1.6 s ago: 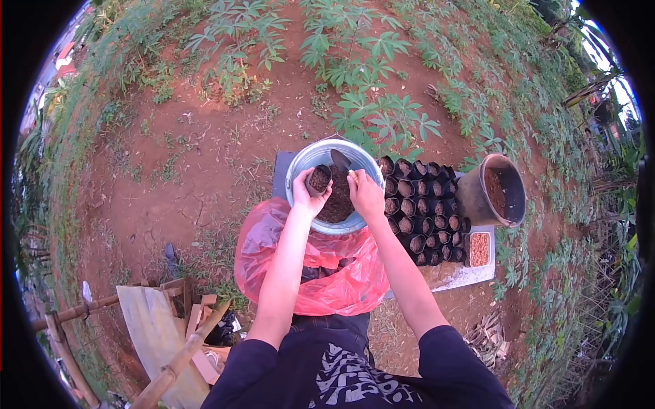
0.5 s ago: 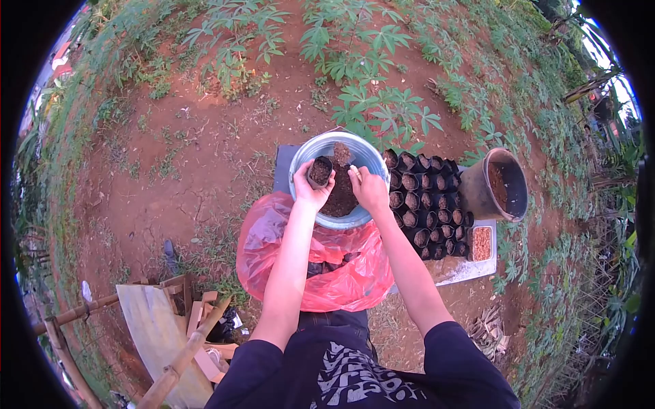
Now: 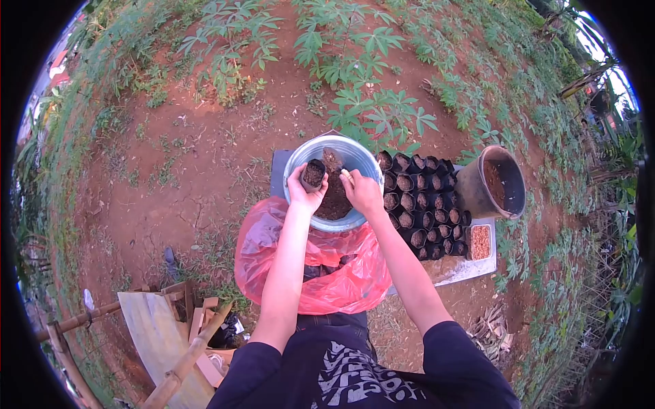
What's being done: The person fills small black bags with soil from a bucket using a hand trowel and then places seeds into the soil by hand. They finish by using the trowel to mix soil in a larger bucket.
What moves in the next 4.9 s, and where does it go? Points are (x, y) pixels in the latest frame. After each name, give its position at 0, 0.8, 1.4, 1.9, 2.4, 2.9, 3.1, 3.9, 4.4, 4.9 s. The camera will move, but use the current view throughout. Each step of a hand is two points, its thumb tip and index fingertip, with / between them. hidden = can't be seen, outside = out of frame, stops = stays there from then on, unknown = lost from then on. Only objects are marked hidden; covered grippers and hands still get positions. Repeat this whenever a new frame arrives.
small black planting bag: (312, 175) (320, 178) (317, 176) (330, 186) (331, 188) (333, 189) (334, 188) (326, 181) stops
hand trowel with wooden handle: (336, 165) (331, 163) (336, 186) hidden hidden hidden hidden (341, 191) stops
left hand: (301, 165)/(314, 165) (306, 169)/(316, 167) (305, 166)/(314, 166) (318, 171)/(324, 172) (322, 173)/(328, 175) (324, 173)/(331, 176) (324, 173)/(331, 176) (314, 170)/(323, 171) (311, 169)/(322, 172) (310, 171)/(318, 172)

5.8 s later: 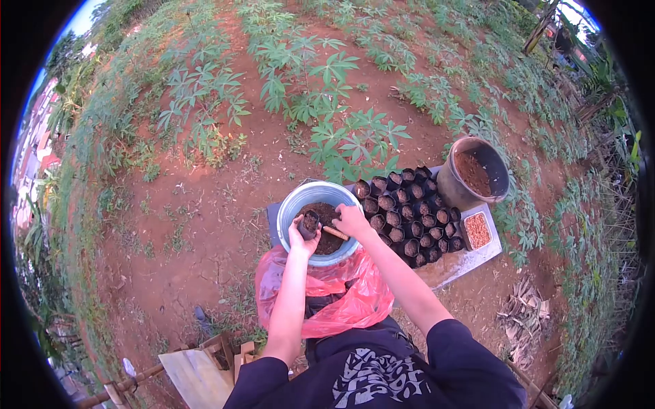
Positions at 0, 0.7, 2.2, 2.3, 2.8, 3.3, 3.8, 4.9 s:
small black planting bag: (308, 225) (325, 228) (430, 280) (428, 279) (418, 280) (420, 279) (417, 281) (395, 252)
hand trowel with wooden handle: (330, 230) (343, 224) (433, 254) (431, 255) (423, 259) (421, 259) (418, 259) (413, 233)
left hand: (298, 215)/(306, 213) (313, 215)/(324, 217) (425, 270)/(422, 270) (428, 273)/(420, 269) (412, 281)/(405, 281) (415, 280)/(408, 281) (410, 286)/(403, 286) (389, 255)/(381, 253)
right hand: (332, 221)/(337, 210) (352, 236)/(359, 233) (434, 278)/(437, 275) (432, 277)/(436, 273) (426, 279)/(429, 277) (429, 278)/(432, 274) (425, 278)/(428, 275) (411, 251)/(418, 253)

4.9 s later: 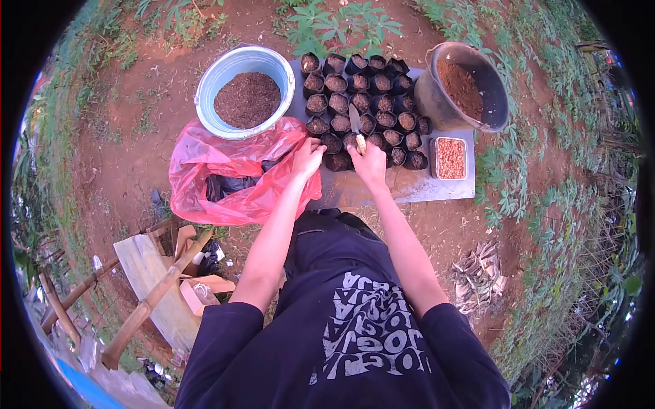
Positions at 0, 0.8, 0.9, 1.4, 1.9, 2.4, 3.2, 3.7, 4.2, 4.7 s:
small black planting bag: (332, 144) (356, 142) stops
hand trowel with wooden handle: (356, 125) (478, 179) (499, 155) (479, 85) (462, 101) (462, 89) (462, 80) (469, 86) (465, 97) (463, 103)
left hand: (324, 146)/(318, 142) (369, 119)/(361, 120) (400, 99)/(391, 96) (440, 78)/(436, 50) (441, 79)/(435, 51) (436, 72)/(430, 50) (438, 69)/(429, 50) stops
right hand: (348, 147)/(358, 152) (475, 196)/(476, 195) (502, 170)/(497, 171) (484, 90)/(486, 92) (465, 101)/(466, 104) (465, 94)/(470, 97) (470, 83)/(472, 91) (472, 88)/(476, 96) (466, 96)/(470, 101) (465, 103)/(469, 105)

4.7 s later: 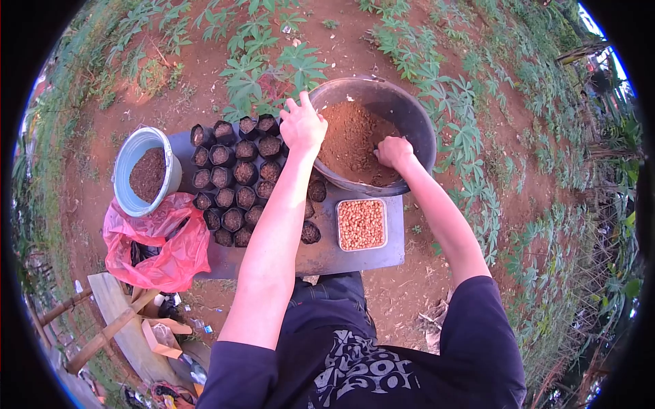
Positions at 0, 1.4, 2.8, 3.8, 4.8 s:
hand trowel with wooden handle: (376, 153) hidden (381, 166) (367, 135) (370, 158)
right hand: (377, 153)/(385, 154) (398, 157)/(396, 156) (394, 164)/(395, 162) (367, 136)/(368, 129) (372, 154)/(379, 160)

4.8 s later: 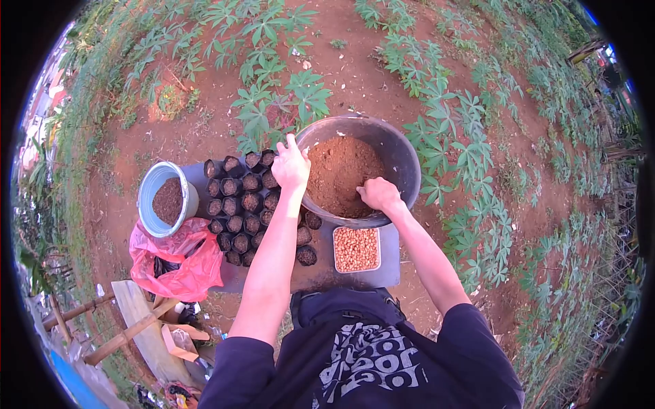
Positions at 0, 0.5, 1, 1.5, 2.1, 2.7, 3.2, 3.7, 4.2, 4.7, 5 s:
hand trowel with wooden handle: (359, 190) (352, 186) (349, 179) (347, 180) (344, 178) hidden hidden hidden (317, 172) (316, 200) (323, 181)
right hand: (360, 187)/(368, 191) (359, 197)/(367, 196) (359, 194)/(363, 192) (357, 195)/(362, 193) (352, 192)/(360, 191) (389, 159)/(389, 163) (385, 192)/(383, 185) (380, 208)/(379, 200) (323, 172)/(326, 187) (323, 208)/(331, 207) (323, 178)/(333, 179)

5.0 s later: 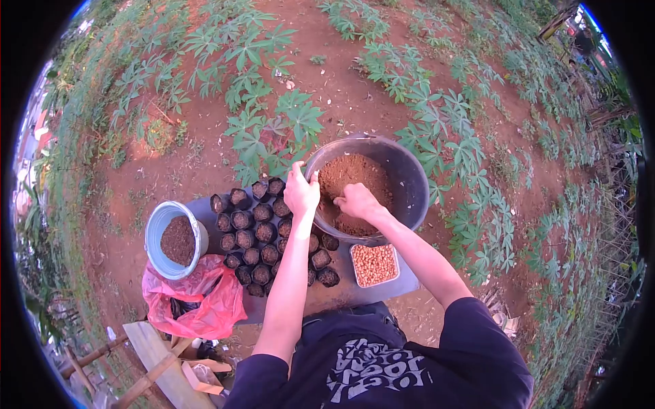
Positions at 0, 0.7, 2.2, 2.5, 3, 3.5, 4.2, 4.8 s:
hand trowel with wooden handle: (337, 202) (371, 170) (329, 178) (355, 199) (354, 190) (354, 181) (349, 199) (382, 191)
right hand: (337, 200)/(346, 199) (378, 176)/(383, 172) (337, 180)/(338, 175) (359, 204)/(356, 203) (356, 166)/(359, 164) (355, 183)/(361, 187) (347, 199)/(353, 199) (390, 189)/(385, 187)

